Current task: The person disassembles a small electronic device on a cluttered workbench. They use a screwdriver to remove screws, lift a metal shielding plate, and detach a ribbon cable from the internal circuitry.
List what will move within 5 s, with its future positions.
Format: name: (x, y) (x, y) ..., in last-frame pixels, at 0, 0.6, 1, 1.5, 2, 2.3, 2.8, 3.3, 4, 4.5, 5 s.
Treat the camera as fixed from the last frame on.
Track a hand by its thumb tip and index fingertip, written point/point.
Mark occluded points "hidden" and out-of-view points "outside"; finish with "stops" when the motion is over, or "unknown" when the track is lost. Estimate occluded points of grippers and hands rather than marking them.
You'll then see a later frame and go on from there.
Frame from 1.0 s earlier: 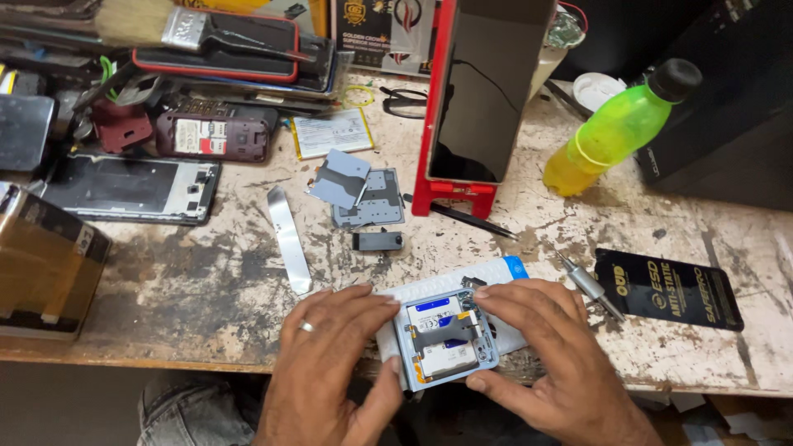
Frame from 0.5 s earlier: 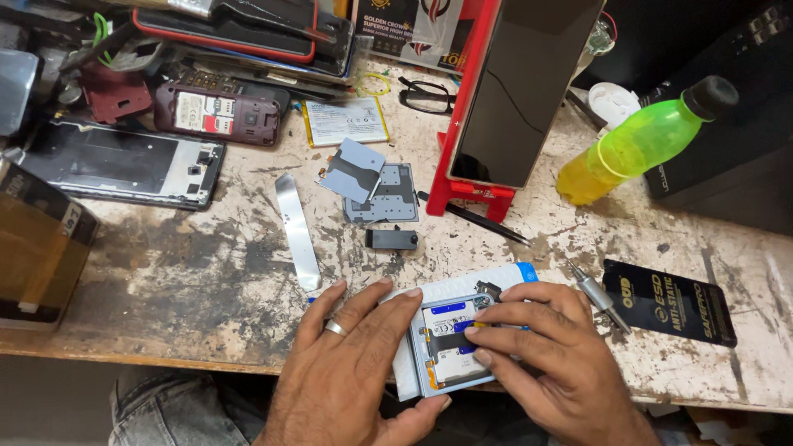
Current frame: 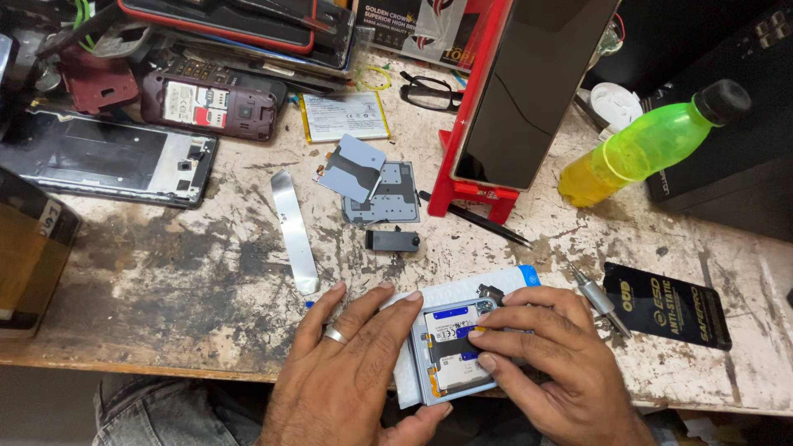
opened light-blue phone body with battery: (457, 351) (460, 351) (461, 349) (459, 348) (458, 341) (456, 337) (462, 343) (469, 342) (470, 347) (474, 346) (463, 343)
black ribbon cable with orange connectors: (454, 348) (458, 347) (459, 345) (457, 343) (449, 346) (451, 344) (453, 348) (467, 342) (473, 342) (473, 342) (455, 343)
left hand: (435, 409)/(406, 299) (435, 409)/(407, 299) (434, 408)/(410, 298) (431, 402)/(409, 299) (431, 386)/(409, 297) (426, 364)/(412, 293) (412, 346)/(419, 303) (448, 390)/(416, 301) (444, 380)/(414, 305) (456, 398)/(422, 294) (446, 395)/(418, 293)
right hand: (483, 362)/(478, 339) (484, 366)/(485, 326) (448, 410)/(448, 359) (442, 403)/(447, 372) (438, 409)/(440, 388) (438, 397)/(437, 386) (443, 397)/(440, 381) (478, 356)/(494, 315) (534, 365)/(549, 315) (528, 369)/(518, 352) (468, 386)/(453, 369)

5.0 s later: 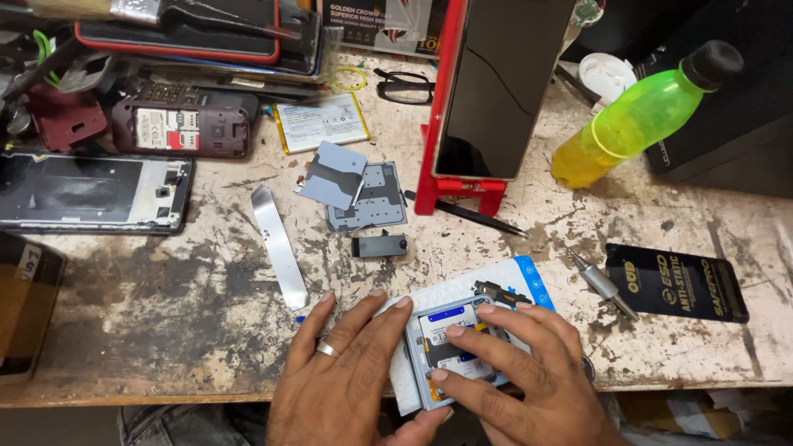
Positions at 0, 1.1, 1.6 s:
right hand: (463, 396)/(443, 381) (444, 402)/(427, 387) (553, 337)/(540, 323)

